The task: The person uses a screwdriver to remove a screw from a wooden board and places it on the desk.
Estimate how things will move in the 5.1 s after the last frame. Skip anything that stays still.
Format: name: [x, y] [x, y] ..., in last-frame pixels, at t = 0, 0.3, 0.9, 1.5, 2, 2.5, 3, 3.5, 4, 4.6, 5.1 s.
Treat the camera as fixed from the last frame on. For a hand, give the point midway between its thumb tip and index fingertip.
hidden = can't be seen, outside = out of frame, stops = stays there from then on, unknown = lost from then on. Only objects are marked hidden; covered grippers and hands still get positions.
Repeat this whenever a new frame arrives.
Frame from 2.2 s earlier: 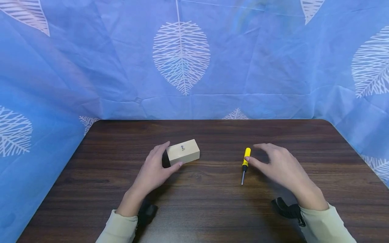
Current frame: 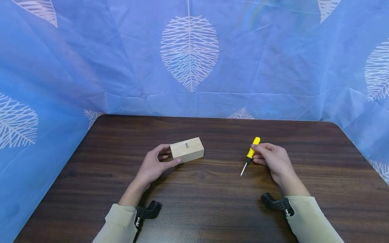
yellow-handled screwdriver: [250, 156] [242, 146] [214, 123] [195, 127] [193, 129] [190, 128] [184, 127] [183, 130] [187, 129] stops
right hand: [256, 146] [251, 137] [224, 115] [203, 120] [199, 123] [192, 117] [183, 117] [184, 121] stops

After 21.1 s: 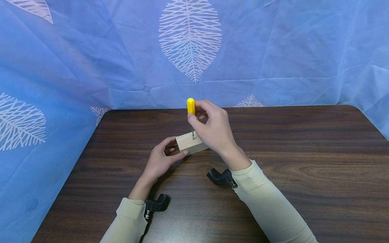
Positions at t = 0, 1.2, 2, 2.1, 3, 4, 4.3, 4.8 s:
right hand: [194, 112] [192, 112] [190, 112] [190, 112] [188, 116] [190, 112] [187, 113] [185, 116]

